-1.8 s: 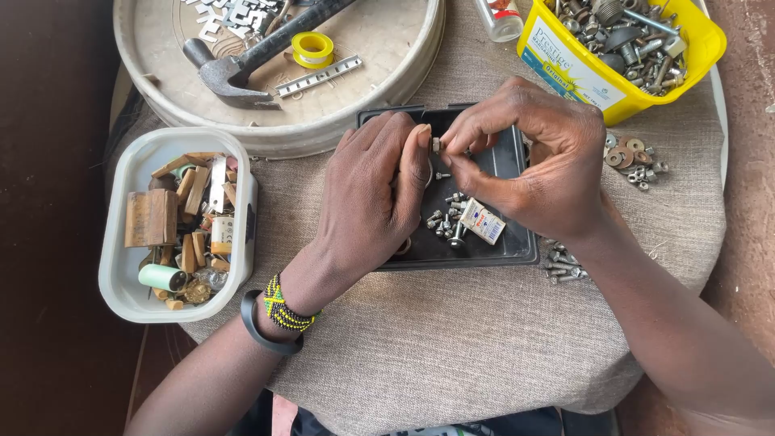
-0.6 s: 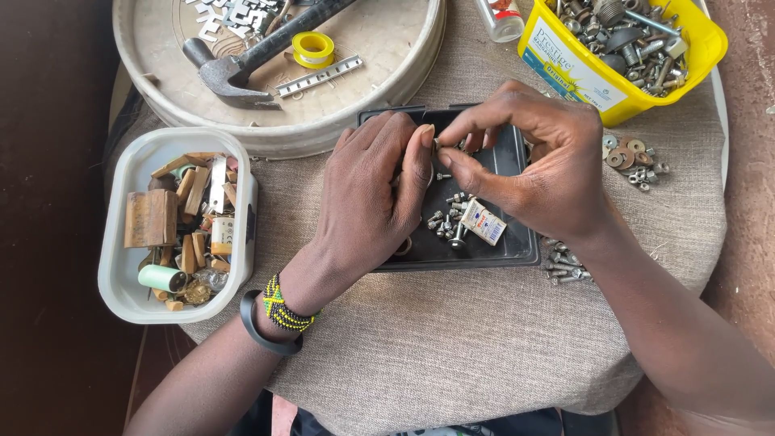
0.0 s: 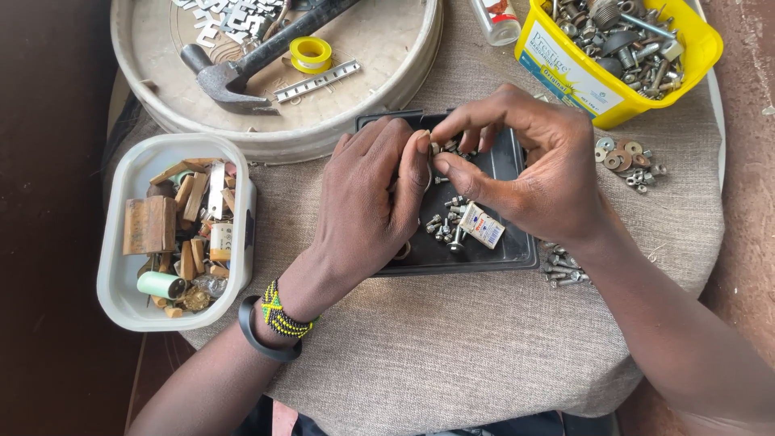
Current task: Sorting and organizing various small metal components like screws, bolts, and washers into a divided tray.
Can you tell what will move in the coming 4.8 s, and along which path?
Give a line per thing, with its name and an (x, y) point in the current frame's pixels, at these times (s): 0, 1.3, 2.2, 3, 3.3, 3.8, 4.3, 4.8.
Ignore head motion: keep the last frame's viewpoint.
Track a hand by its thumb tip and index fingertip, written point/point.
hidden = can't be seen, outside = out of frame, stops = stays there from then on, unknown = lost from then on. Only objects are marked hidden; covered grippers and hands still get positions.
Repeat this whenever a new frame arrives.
right hand: (435, 157)/(441, 136) (438, 154)/(447, 140) (441, 155)/(451, 123) (442, 155)/(455, 107) (434, 159)/(456, 105) (437, 162)/(459, 99) (437, 160)/(457, 88) (440, 157)/(460, 87)

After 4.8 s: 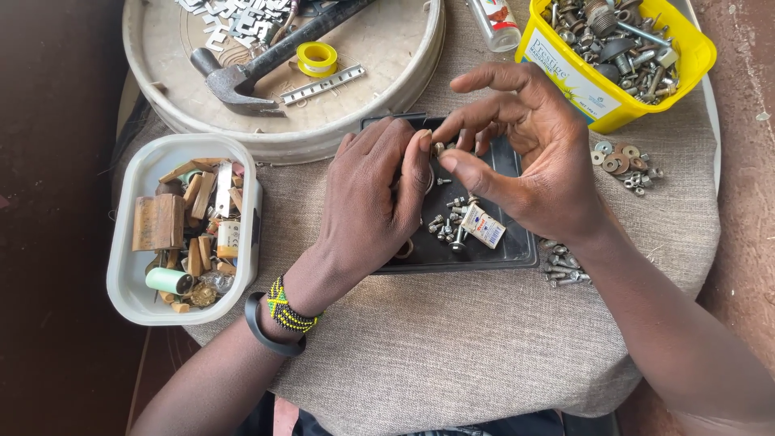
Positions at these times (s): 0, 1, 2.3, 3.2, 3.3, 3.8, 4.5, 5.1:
small silver hex nut: (440, 149) (439, 151) (441, 150) (441, 149) (443, 151) (441, 149) (441, 149) (458, 145)
right hand: (441, 158)/(460, 91) (438, 160)/(465, 93) (433, 169)/(457, 99) (437, 161)/(462, 99) (436, 163)/(460, 101) (438, 160)/(466, 99) (434, 160)/(457, 105) (440, 156)/(463, 116)

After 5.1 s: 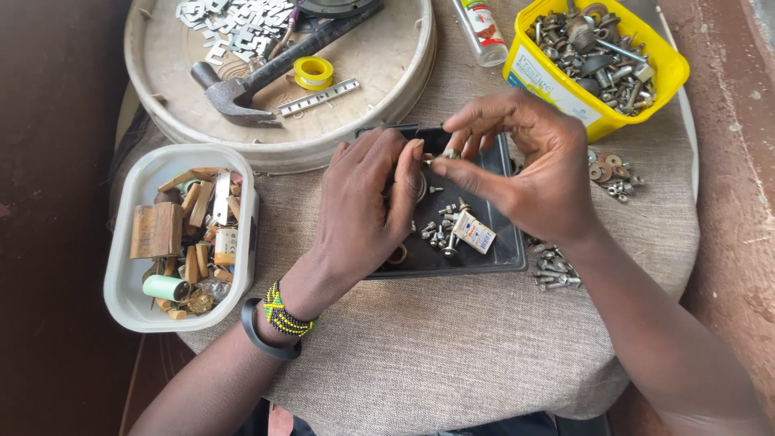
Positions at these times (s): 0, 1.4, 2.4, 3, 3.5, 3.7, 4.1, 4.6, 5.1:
bolt with rusty washer: (427, 157) hidden hidden (460, 180) (445, 180) (446, 183) (457, 185) (463, 178) (461, 192)
left hand: (415, 148)/(406, 176) (432, 162)/(420, 186) (445, 180)/(436, 209) (454, 184)/(432, 207) (437, 170)/(424, 213) (438, 167)/(426, 217) (442, 167)/(440, 208) (460, 185)/(453, 181) (452, 193)/(455, 195)
right hand: (432, 164)/(453, 126) (613, 166)/(607, 159) (461, 211)/(468, 179) (458, 226)/(472, 179) (440, 200)/(446, 184) (441, 197)/(448, 182) (453, 201)/(464, 173) (465, 190)/(473, 159) (450, 205)/(463, 174)

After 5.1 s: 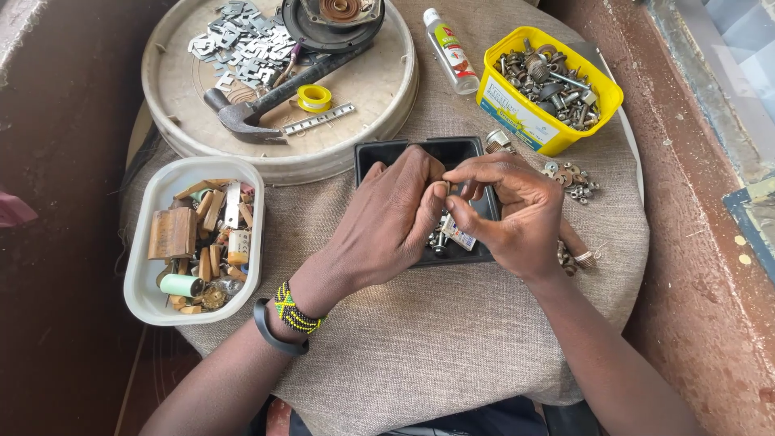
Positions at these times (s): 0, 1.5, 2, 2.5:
left hand: (444, 183)/(445, 189) (452, 189)/(450, 181) (446, 185)/(438, 212) (452, 187)/(450, 194)

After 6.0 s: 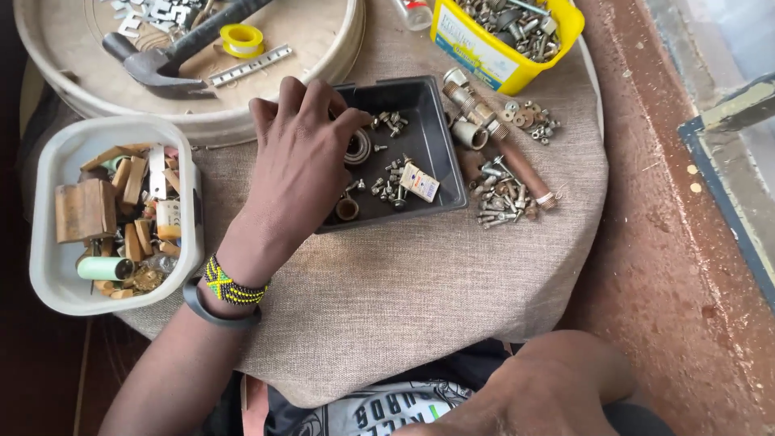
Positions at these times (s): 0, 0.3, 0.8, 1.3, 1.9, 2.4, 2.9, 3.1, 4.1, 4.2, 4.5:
left hand: (326, 156)/(363, 117) (352, 151)/(381, 126) (392, 185)/(394, 174) (393, 146)/(384, 127) (389, 117)/(377, 104) (386, 111)/(383, 100) (382, 107)/(376, 93) (381, 107)/(377, 93) (365, 105)/(373, 98) (362, 105)/(372, 99) (380, 109)/(369, 108)
right hand: outside (417, 264)/(364, 296) (411, 106)/(384, 113) (399, 115)/(376, 105) (396, 103)/(397, 87) (399, 109)/(394, 99) (391, 94)/(395, 95) (389, 96)/(392, 95) (386, 108)/(390, 94) (387, 109)/(390, 94) (396, 106)/(391, 110)

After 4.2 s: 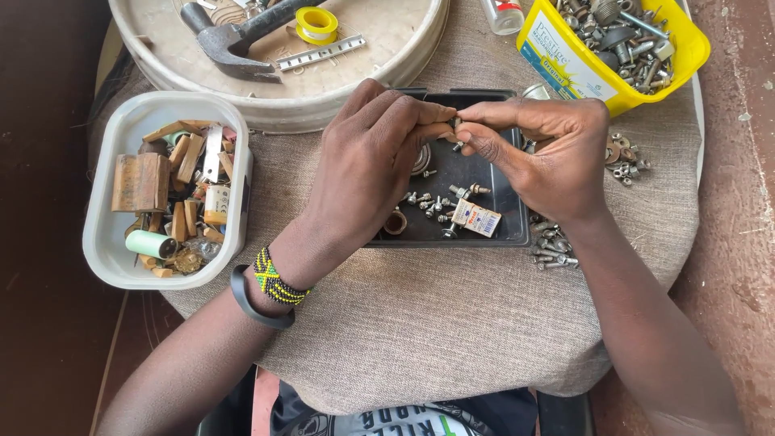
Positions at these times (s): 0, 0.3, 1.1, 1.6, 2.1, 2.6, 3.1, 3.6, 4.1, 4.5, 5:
left hand: (436, 124)/(448, 118) (456, 132)/(442, 127) (452, 142)/(434, 162) (447, 134)/(432, 158) (447, 127)/(429, 159) stops
right hand: (459, 127)/(465, 111) (472, 129)/(463, 129) (454, 147)/(458, 129) (455, 139)/(457, 125) (451, 143)/(462, 128) (459, 135)/(456, 116) (452, 137)/(457, 124) (451, 137)/(458, 120) (452, 141)/(449, 124) (455, 138)/(453, 123) (447, 136)/(464, 124)

